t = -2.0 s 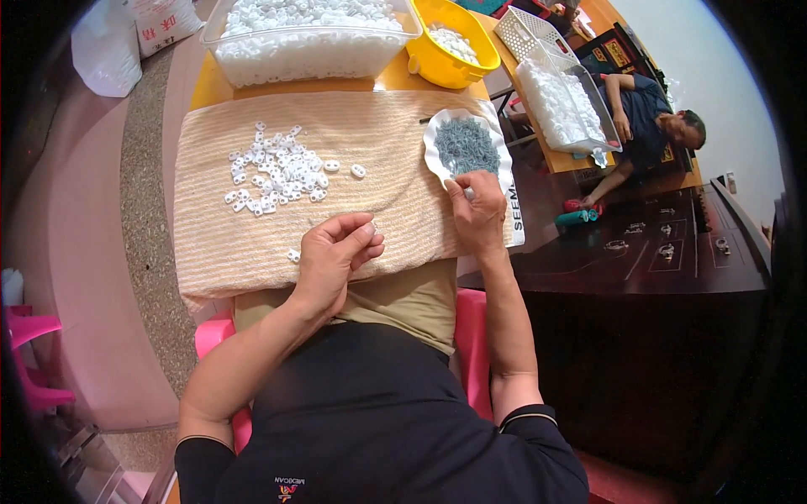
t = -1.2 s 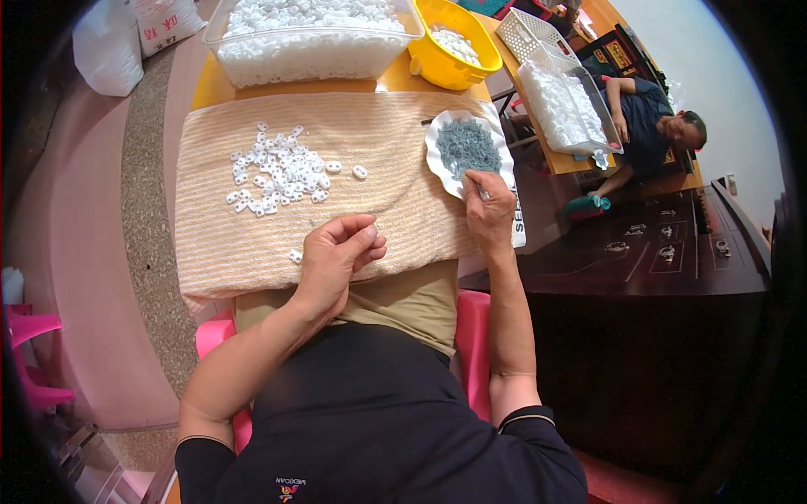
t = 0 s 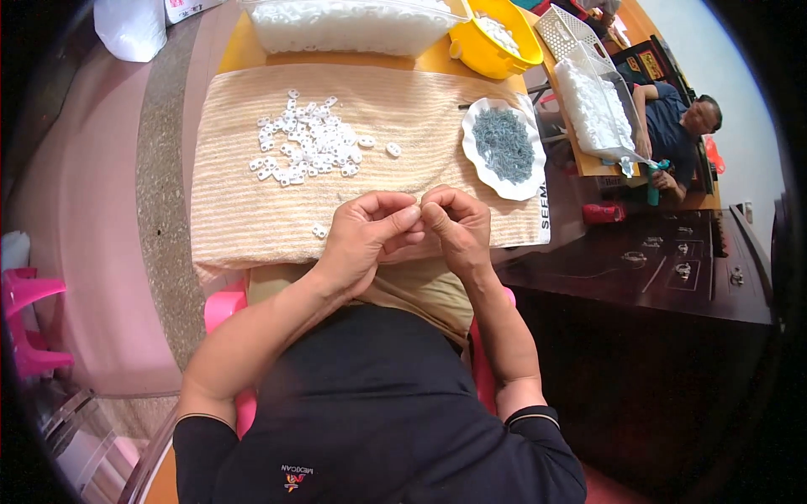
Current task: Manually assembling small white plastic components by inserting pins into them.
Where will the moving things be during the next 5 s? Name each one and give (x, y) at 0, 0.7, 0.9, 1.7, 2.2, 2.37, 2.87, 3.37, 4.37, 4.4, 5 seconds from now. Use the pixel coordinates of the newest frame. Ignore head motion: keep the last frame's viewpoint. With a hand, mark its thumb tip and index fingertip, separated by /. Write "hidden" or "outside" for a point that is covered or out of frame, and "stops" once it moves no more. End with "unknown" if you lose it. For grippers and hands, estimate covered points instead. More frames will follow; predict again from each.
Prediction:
small white plastic base piece: (419, 205) (413, 204) (413, 206) (409, 208) (409, 210) (409, 210) (409, 211) (409, 212) (409, 208) (408, 209) (401, 203)

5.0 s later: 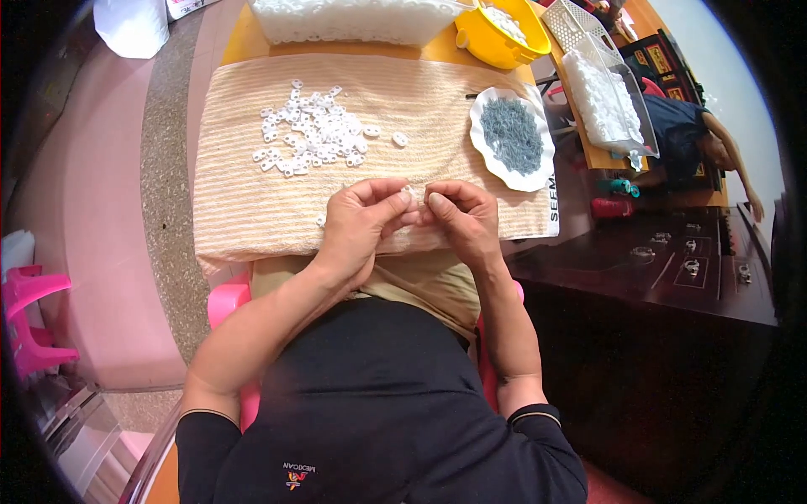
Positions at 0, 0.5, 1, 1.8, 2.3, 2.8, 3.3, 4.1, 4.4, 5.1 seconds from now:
small white plastic base piece: (409, 193) (375, 154) (384, 166) (408, 188) (412, 192) (414, 196) stops
left hand: (404, 196)/(407, 186) (369, 160)/(370, 149) (382, 171)/(381, 160) (405, 189)/(406, 182) (407, 195)/(409, 187) (410, 198)/(413, 192) (411, 201)/(416, 195) stops
right hand: (432, 200)/(425, 191) (418, 201)/(419, 188) (415, 201)/(415, 197) (420, 195)/(420, 195) (425, 191)/(421, 195) (425, 193)/(420, 198) (422, 198)/(419, 202) (428, 195)/(417, 202) (428, 198)/(419, 199) (426, 202)/(418, 202)

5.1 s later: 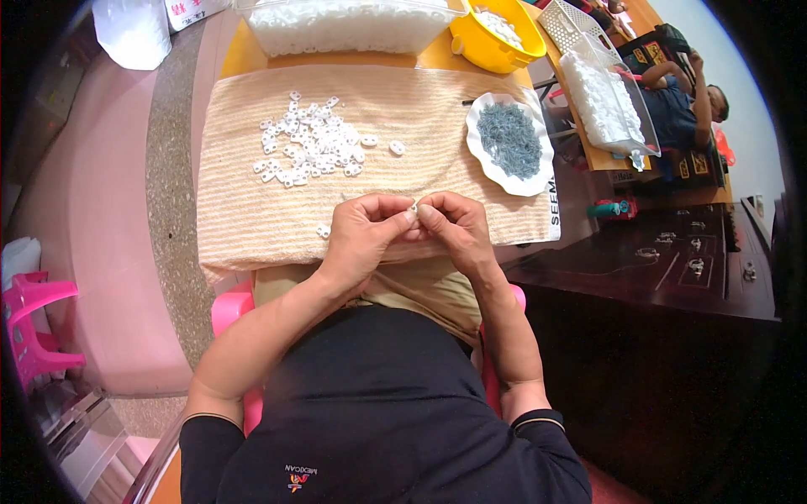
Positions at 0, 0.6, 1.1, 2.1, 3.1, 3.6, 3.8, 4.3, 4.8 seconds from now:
small white plastic base piece: (414, 209) (414, 207) (400, 191) (389, 181) (391, 184) (394, 189) stops
white oval two-hole plastic cover: (396, 147) (396, 147) (396, 147) (398, 160) (412, 169) (413, 174) (412, 176) (405, 182) (402, 183)
tiny gray metal pin: hidden (422, 207) (408, 189) (398, 177) hidden hidden hidden hidden hidden
left hand: (412, 212)/(416, 207) (412, 208)/(417, 204) (394, 195)/(395, 185) (382, 185)/(384, 175) (386, 187)/(387, 178) (388, 191)/(389, 182) (390, 192)/(392, 184) stops
right hand: (423, 210)/(415, 210) (438, 200)/(421, 199) (428, 180)/(423, 177) (407, 167)/(404, 155) (418, 177)/(411, 160) (417, 187)/(408, 166) (417, 189)/(407, 170) (415, 196)/(404, 177) (411, 198)/(399, 179)

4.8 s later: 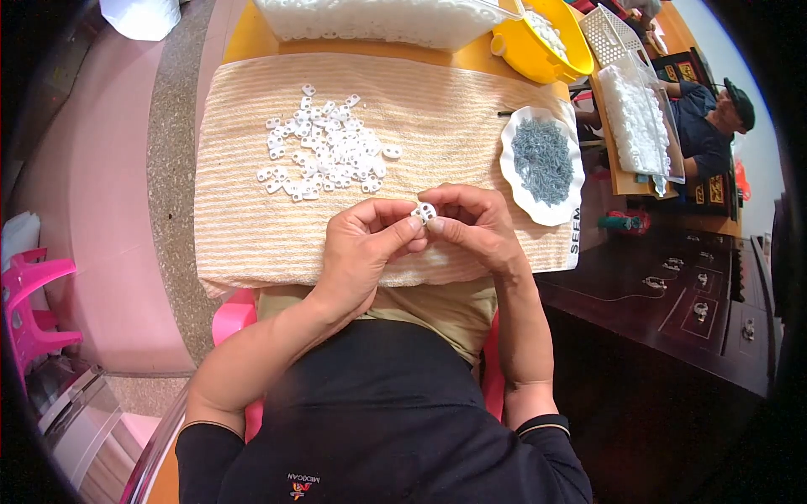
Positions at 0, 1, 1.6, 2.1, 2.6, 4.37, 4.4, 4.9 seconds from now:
small white plastic base piece: (419, 215) (430, 224) (431, 230) (438, 225) (582, 54) hidden hidden hidden
white oval two-hole plastic cover: (427, 212) (436, 224) (435, 232) (443, 229) (586, 53) hidden hidden hidden
left hand: (416, 220)/(418, 210) (424, 228)/(424, 219) (427, 231)/(416, 228) (424, 225)/(421, 225) (435, 230)/(433, 231) (458, 278)/(458, 271) (458, 277)/(457, 270) (407, 210)/(407, 199)
right hand: (434, 225)/(422, 200) (443, 235)/(428, 208) (442, 245)/(427, 217) (441, 240)/(431, 223) (579, 57)/(579, 50) (386, 188)/(385, 181) (387, 189)/(385, 182) (428, 197)/(431, 197)

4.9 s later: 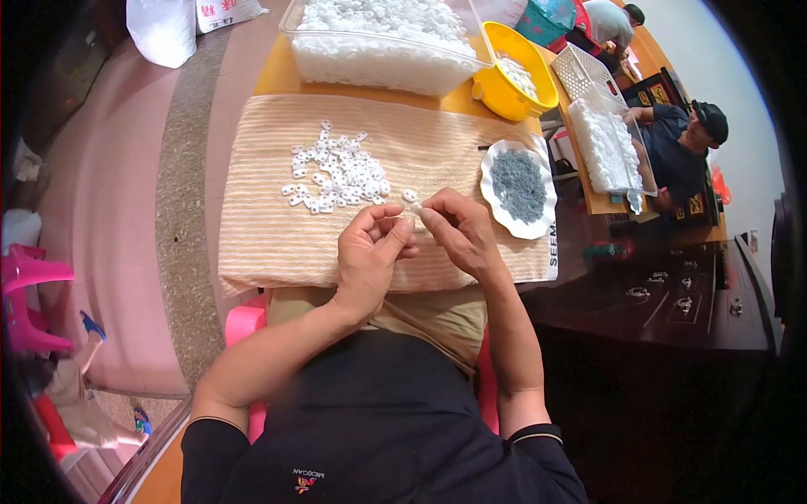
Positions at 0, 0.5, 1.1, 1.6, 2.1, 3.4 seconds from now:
small white plastic base piece: (415, 209) (423, 222) (423, 228) (422, 228) (422, 234) (424, 239)
left hand: (407, 221)/(406, 214) (416, 224)/(418, 220) (417, 229)/(421, 228) (419, 234)/(422, 222) (419, 237)/(420, 228) (422, 239)/(420, 235)
right hand: (423, 214)/(425, 215) (432, 228)/(428, 224) (433, 232)/(426, 228) (437, 230)/(428, 222) (441, 225)/(434, 217) (509, 204)/(507, 204)

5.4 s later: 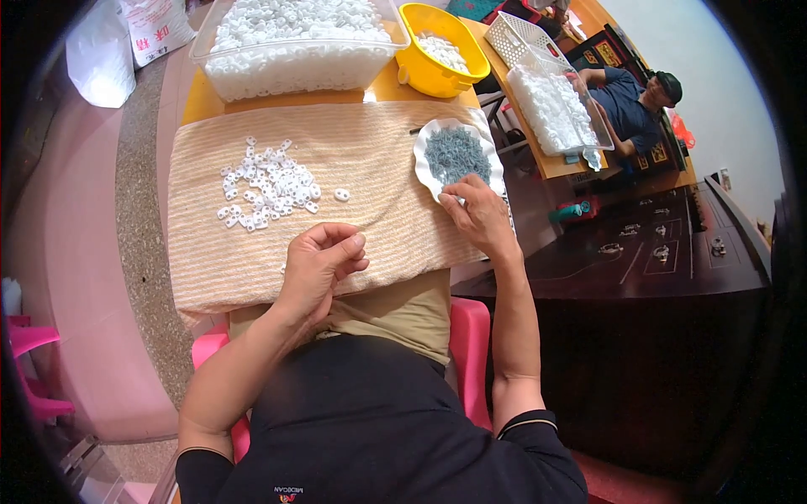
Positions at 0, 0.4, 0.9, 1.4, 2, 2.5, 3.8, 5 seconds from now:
small white plastic base piece: (362, 237) (362, 237) (362, 237) (368, 236) (370, 240) (369, 240) (370, 245) (344, 221)
tiny gray metal pin: hidden hidden (409, 217) (371, 236) (375, 239) (374, 239) (372, 243) (351, 215)
left hand: (359, 238)/(358, 235) (359, 238)/(357, 234) (359, 239)/(357, 234) (362, 238)/(362, 236) (361, 239)/(365, 232) (362, 241)/(365, 234) (367, 247)/(369, 241) (339, 226)/(338, 215)
right hand: (446, 199)/(450, 194) (445, 206)/(446, 199) (415, 220)/(417, 214) (376, 242)/(374, 236) (380, 239)/(377, 235) (380, 241)/(377, 238) (377, 244)/(374, 246) (351, 205)/(349, 195)

